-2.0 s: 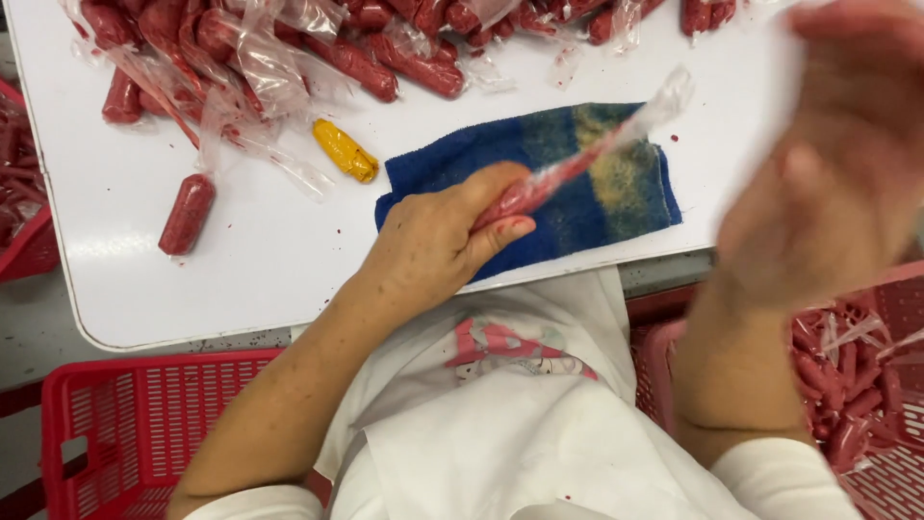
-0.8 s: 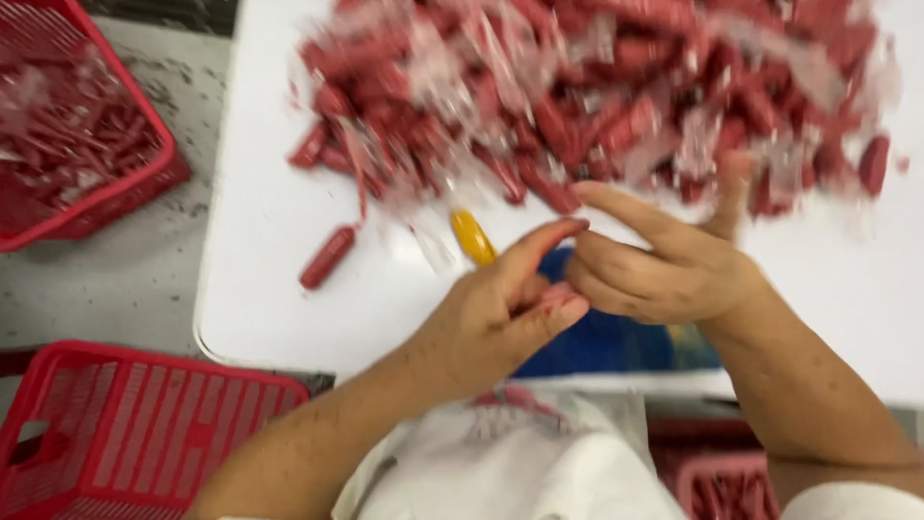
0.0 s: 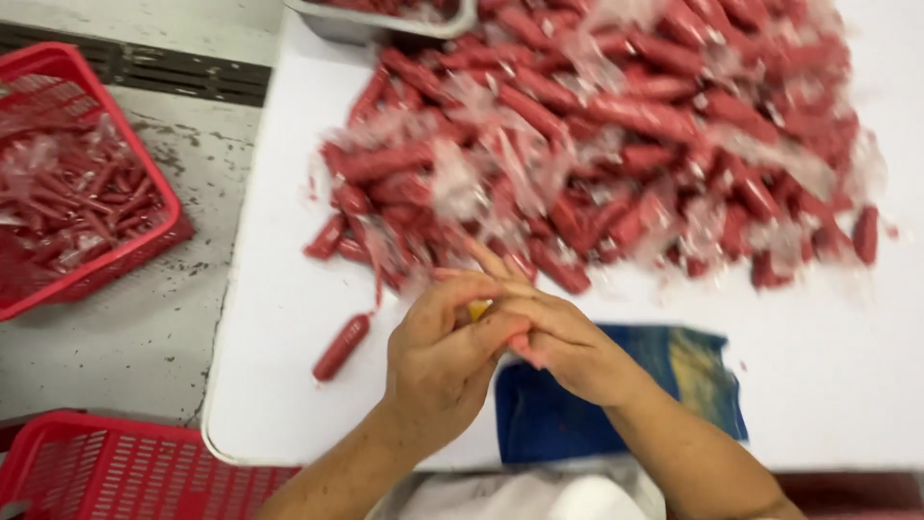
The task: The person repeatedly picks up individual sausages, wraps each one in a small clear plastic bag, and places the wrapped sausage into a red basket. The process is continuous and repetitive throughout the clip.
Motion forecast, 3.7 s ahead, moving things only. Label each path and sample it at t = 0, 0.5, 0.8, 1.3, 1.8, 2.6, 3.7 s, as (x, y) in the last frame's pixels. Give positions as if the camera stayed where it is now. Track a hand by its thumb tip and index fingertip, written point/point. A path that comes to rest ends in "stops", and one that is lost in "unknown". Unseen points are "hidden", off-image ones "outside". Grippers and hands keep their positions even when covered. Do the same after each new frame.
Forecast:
red sausage in clear plastic: (525, 347) (588, 364) (524, 359) (560, 450) (581, 329) (595, 357) hidden
left hand: (505, 331)/(521, 320) (512, 429)/(544, 399) (482, 416)/(489, 430) (562, 422)/(570, 423) (591, 376)/(586, 391) (581, 354)/(567, 334) (666, 333)/(671, 368)
right hand: (507, 337)/(483, 346) (573, 363)/(564, 370) (499, 412)/(485, 404) (610, 427)/(598, 409) (606, 385)/(611, 389) (571, 351)/(599, 334) (791, 349)/(695, 267)

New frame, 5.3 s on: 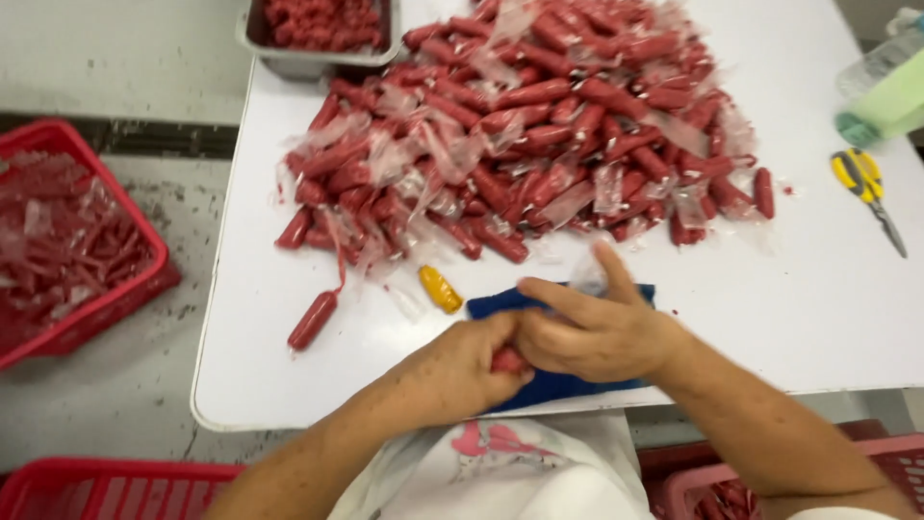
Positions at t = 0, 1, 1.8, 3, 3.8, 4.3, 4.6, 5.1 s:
red sausage in clear plastic: (507, 358) (386, 370) (481, 322) (486, 335) (550, 366) hidden hidden hidden
red sausage in clear plastic: hidden hidden hidden hidden hidden (604, 135) (589, 281) (551, 298)
left hand: (525, 375)/(527, 351) (400, 359)/(406, 358) (389, 320)/(425, 332) (510, 368)/(487, 326) (557, 243)/(567, 236) (601, 123)/(589, 129) (580, 307)/(577, 281) (567, 279)/(563, 301)
right hand: (524, 344)/(527, 331) (380, 97)/(287, 79) (475, 319)/(462, 325) (499, 340)/(486, 338) (549, 359)/(541, 350) (625, 447)/(614, 407) (632, 267)/(606, 270) (546, 318)/(526, 306)

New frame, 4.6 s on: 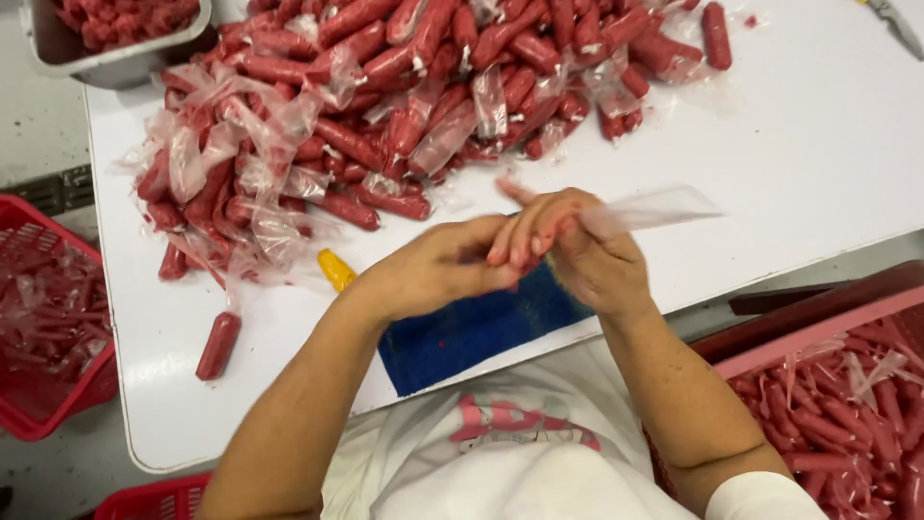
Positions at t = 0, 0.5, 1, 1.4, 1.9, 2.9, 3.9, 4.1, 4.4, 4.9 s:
red sausage in clear plastic: (523, 246) (486, 276) (471, 322) (452, 351) (445, 314) (456, 297) hidden hidden hidden hidden
red sausage in clear plastic: hidden hidden hidden hidden hidden hidden (444, 107) (440, 271) (450, 284) (440, 316)
left hand: (519, 279)/(518, 242) (464, 277)/(492, 283) (450, 395)/(459, 406) (468, 336)/(481, 343) (425, 298)/(425, 301) (466, 319)/(447, 261) (436, 144)/(422, 148) (440, 293)/(456, 265) (461, 302)/(450, 298) (466, 331)/(441, 331)
right hand: (561, 221)/(538, 229) (499, 289)/(475, 280) (476, 379)/(464, 384) (491, 314)/(490, 315) (456, 311)/(452, 317) (465, 284)/(463, 278) (546, 346)/(520, 293) (508, 190)/(474, 180) (508, 261)/(491, 209) (478, 278)/(477, 293)

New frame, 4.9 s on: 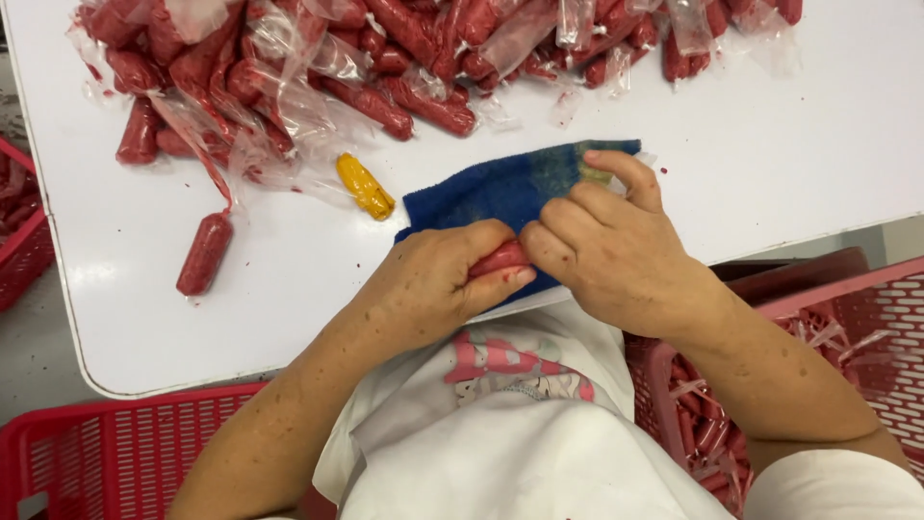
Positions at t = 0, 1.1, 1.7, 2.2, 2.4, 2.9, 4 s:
red sausage in clear plastic: (498, 260) (274, 383) (400, 285) (448, 251) (460, 299) (453, 239) (487, 291)
left hand: (526, 280)/(490, 277) (327, 383)/(342, 341) (351, 256)/(384, 257) (430, 320)/(445, 333) (436, 344)/(440, 352) (476, 255)/(475, 250) (456, 201)/(461, 202)
right hand: (560, 222)/(546, 239) outside (417, 273)/(402, 287) (437, 303)/(418, 296) (487, 342)/(475, 360) (488, 258)/(485, 254) (482, 278)/(478, 284)

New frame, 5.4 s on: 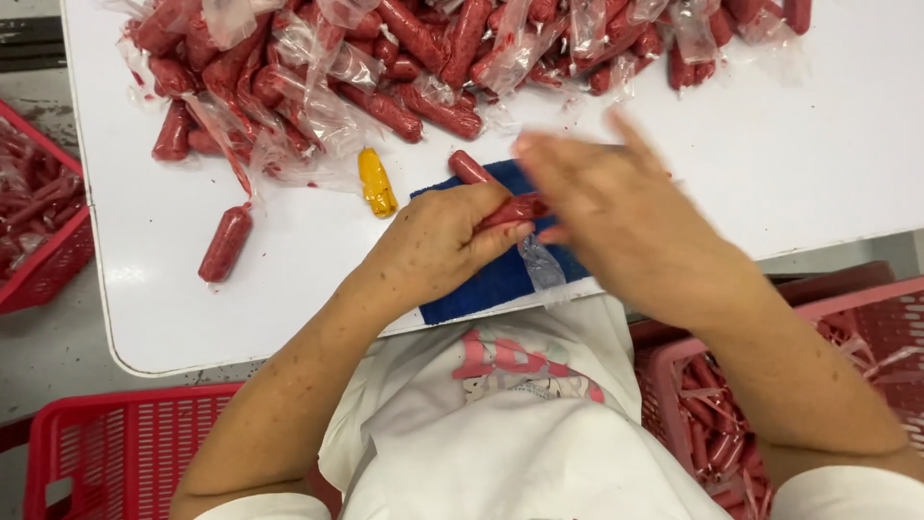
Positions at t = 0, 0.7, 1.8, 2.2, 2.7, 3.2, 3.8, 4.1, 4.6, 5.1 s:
red sausage in clear plastic: (505, 214) (491, 273) (265, 301) (405, 332) (443, 273) (428, 237) (435, 280) (473, 264) (658, 358) hidden
red sausage in clear plastic: (475, 173) (475, 173) (475, 173) (475, 173) (475, 173) (475, 173) (475, 173) (475, 173) (475, 173) (491, 264)
left hand: (523, 230)/(486, 233) (496, 273)/(484, 262) (280, 304)/(314, 284) (381, 332)/(408, 334) (426, 374)/(440, 376) (473, 283)/(484, 307) (471, 299)/(424, 286) (447, 276)/(398, 222) (528, 201)/(527, 179) (516, 251)/(528, 254)
right hand: (569, 208)/(536, 151) (505, 252)/(506, 233) outside (426, 297)/(435, 313) (451, 345)/(435, 340) (456, 262)/(457, 261) (476, 296)/(440, 281) (457, 266)/(485, 246) (615, 352)/(599, 334) (574, 270)/(544, 171)

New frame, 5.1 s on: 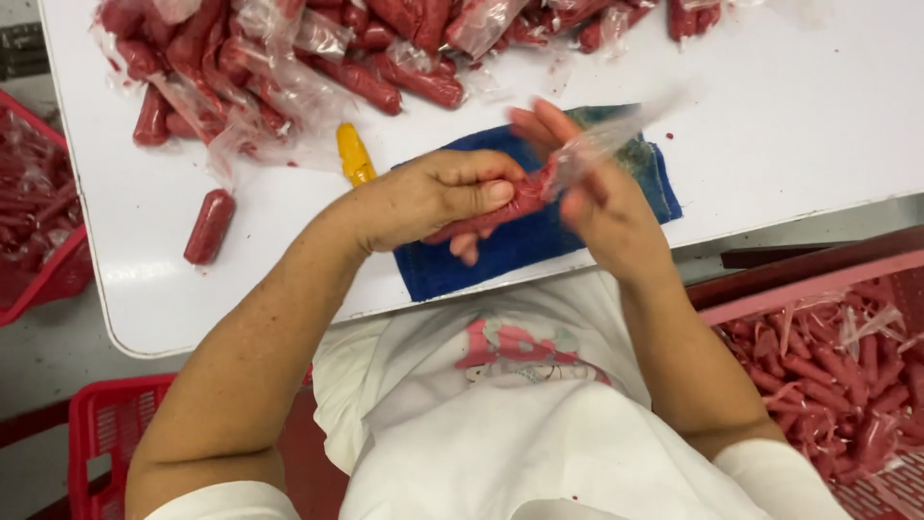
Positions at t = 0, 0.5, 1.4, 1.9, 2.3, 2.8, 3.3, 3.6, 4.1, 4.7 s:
red sausage in clear plastic: (488, 211) (472, 219) (461, 213) (354, 241) (327, 401) (363, 248) (455, 263) (473, 368) (470, 276) (512, 260)
left hand: (512, 194)/(527, 200) (502, 237)/(494, 236) (484, 228)/(474, 134) (438, 279)/(430, 141) (390, 374)/(409, 356) (383, 244)/(422, 245) (451, 343)/(455, 348) (483, 336)/(475, 325) (505, 290)/(493, 261) (505, 245)/(507, 231)
right hand: (569, 203)/(539, 104) (521, 223)/(493, 163) (471, 208)/(464, 198) (438, 220)/(463, 211) outside (429, 262)/(437, 275) (468, 318)/(452, 321) (520, 339)/(526, 345) (505, 285)/(495, 285) (499, 244)/(528, 222)

